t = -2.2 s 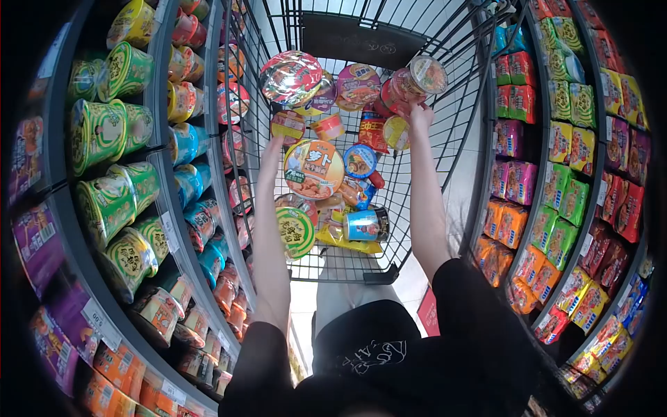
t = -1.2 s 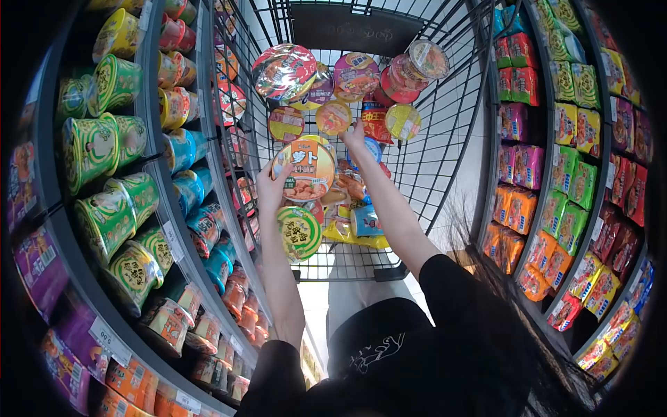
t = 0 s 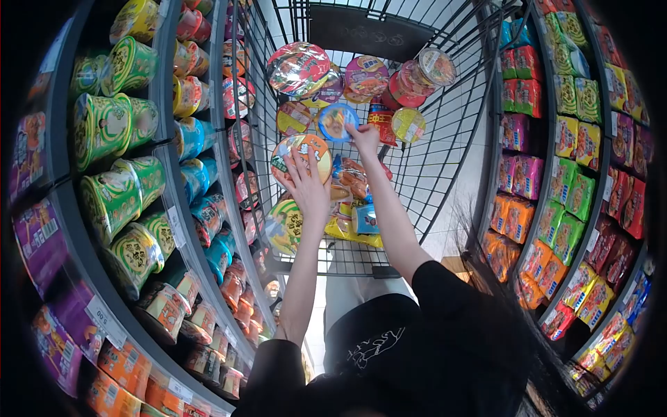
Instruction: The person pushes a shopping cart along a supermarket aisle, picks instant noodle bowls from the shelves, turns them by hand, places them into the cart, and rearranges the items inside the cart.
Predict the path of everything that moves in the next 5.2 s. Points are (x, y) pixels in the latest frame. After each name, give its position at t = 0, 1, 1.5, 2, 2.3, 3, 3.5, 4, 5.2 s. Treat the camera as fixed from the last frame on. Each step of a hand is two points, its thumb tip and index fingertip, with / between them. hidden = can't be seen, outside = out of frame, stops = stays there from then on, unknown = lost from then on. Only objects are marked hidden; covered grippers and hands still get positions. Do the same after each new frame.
black wire shopping cart: (356, 141) (356, 141) (356, 141) (356, 141) (356, 141) (356, 141) (356, 141) (363, 163) (361, 235)
yellow-lidded noodle cup: (407, 124) (407, 124) (336, 107) (373, 59) (359, 116) stops
light blue cup with dark rim: (366, 219) (366, 219) (366, 219) (366, 219) (366, 219) (366, 219) (360, 230) (374, 268) (379, 238)
left hand: (331, 177)/(310, 148) (314, 211)/(306, 189) (311, 245)/(310, 228) (310, 245)/(308, 228) (308, 242)/(306, 227) (308, 185)/(280, 167) (349, 266)/(345, 257) (363, 287)/(356, 278) (367, 327)/(347, 325)
right hand: (345, 128)/(356, 131) (409, 121)/(402, 118) (336, 108)/(338, 96) (370, 52)/(366, 60) (367, 79)/(364, 88) (301, 115)/(307, 108) (360, 242)/(357, 234) (362, 285)/(357, 271) (358, 257)/(370, 244)

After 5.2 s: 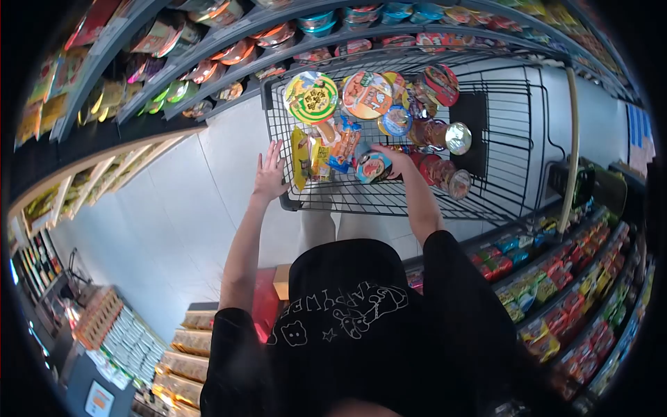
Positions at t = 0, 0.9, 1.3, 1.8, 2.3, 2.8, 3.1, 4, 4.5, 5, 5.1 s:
black wire shopping cart: (401, 141) (393, 130) (399, 126) (405, 127) (373, 142) (341, 144) (339, 146) (337, 159) stops
light blue cup with dark rim: (373, 167) (375, 152) (375, 153) (349, 152) stops
yellow chicken soup noodle bowl: hidden hidden hidden (108, 93) (108, 93) (108, 93) (112, 93) (145, 205) (143, 198) (146, 196) (148, 192)
left hand: (287, 185)/(283, 160) (284, 182)/(282, 164) (305, 185)/(300, 169) (301, 176)/(297, 165) (270, 190)/(272, 187) (123, 116)/(132, 119) (104, 92)/(111, 97) (120, 196)/(128, 204) (129, 233)/(106, 177) (137, 224)/(114, 174) (139, 221)/(116, 172)
right hand: (370, 147)/(371, 158) (376, 158)/(379, 146) (380, 151)/(388, 151) (280, 204)/(278, 194) (268, 187)/(279, 181) (245, 194)/(257, 186) (247, 182)/(257, 173) (164, 239)/(153, 177) (154, 198)/(167, 153) (154, 213)/(166, 157) (157, 208)/(169, 153)

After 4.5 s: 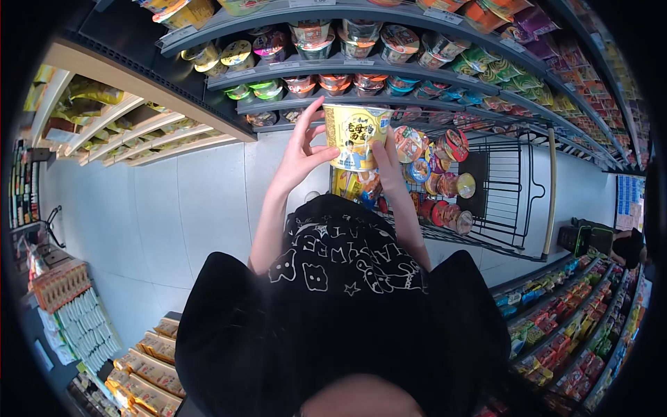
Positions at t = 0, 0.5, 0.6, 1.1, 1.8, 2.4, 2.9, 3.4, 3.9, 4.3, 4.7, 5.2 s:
black wire shopping cart: (443, 188) (443, 188) (443, 188) (443, 188) (443, 188) (443, 188) (434, 174) (466, 187) (488, 180) (503, 179) (509, 180) (515, 185)
yellow chicken soup noodle bowl: (355, 137) (357, 137) (357, 136) (306, 130) (233, 52) (237, 48) stops
left hand: (341, 153)/(320, 99) (337, 153)/(321, 104) (338, 152)/(320, 104) (321, 141)/(284, 114) (245, 49)/(209, 48) (246, 56)/(210, 52) (336, 206)/(329, 193) (335, 194)/(330, 196) (360, 197)/(357, 198) (393, 194)/(388, 192) (429, 209)/(420, 201) (442, 210)/(434, 210)
right hand: (371, 142)/(378, 120) (373, 150)/(383, 122) (373, 149)/(382, 121) (323, 166)/(341, 134) (379, 195)/(392, 189) (363, 206)/(376, 200) (391, 225)/(402, 217) (406, 227)/(407, 225) (433, 229)/(440, 224) (458, 221)/(465, 217) (474, 221)/(481, 219) (482, 224)/(489, 221)

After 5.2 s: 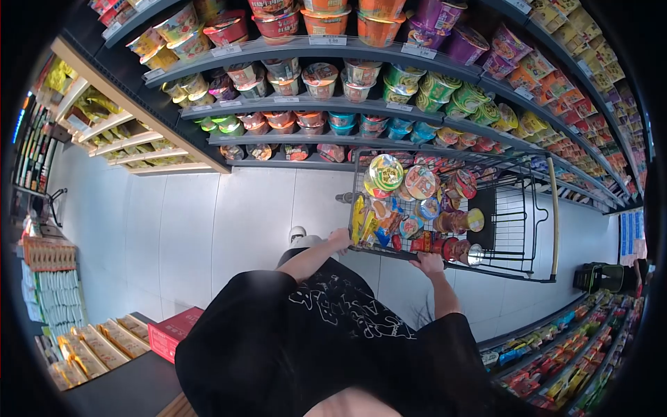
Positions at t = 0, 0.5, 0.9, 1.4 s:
black wire shopping cart: (443, 212) (456, 214) (471, 212) (479, 206)
left hand: (354, 242)/(348, 242) (304, 216)/(304, 215) (233, 111)/(236, 116) (235, 72)/(235, 76)
right hand: (409, 262)/(422, 259) (436, 261)/(446, 262) (436, 237)/(444, 231) (400, 223)/(410, 217)

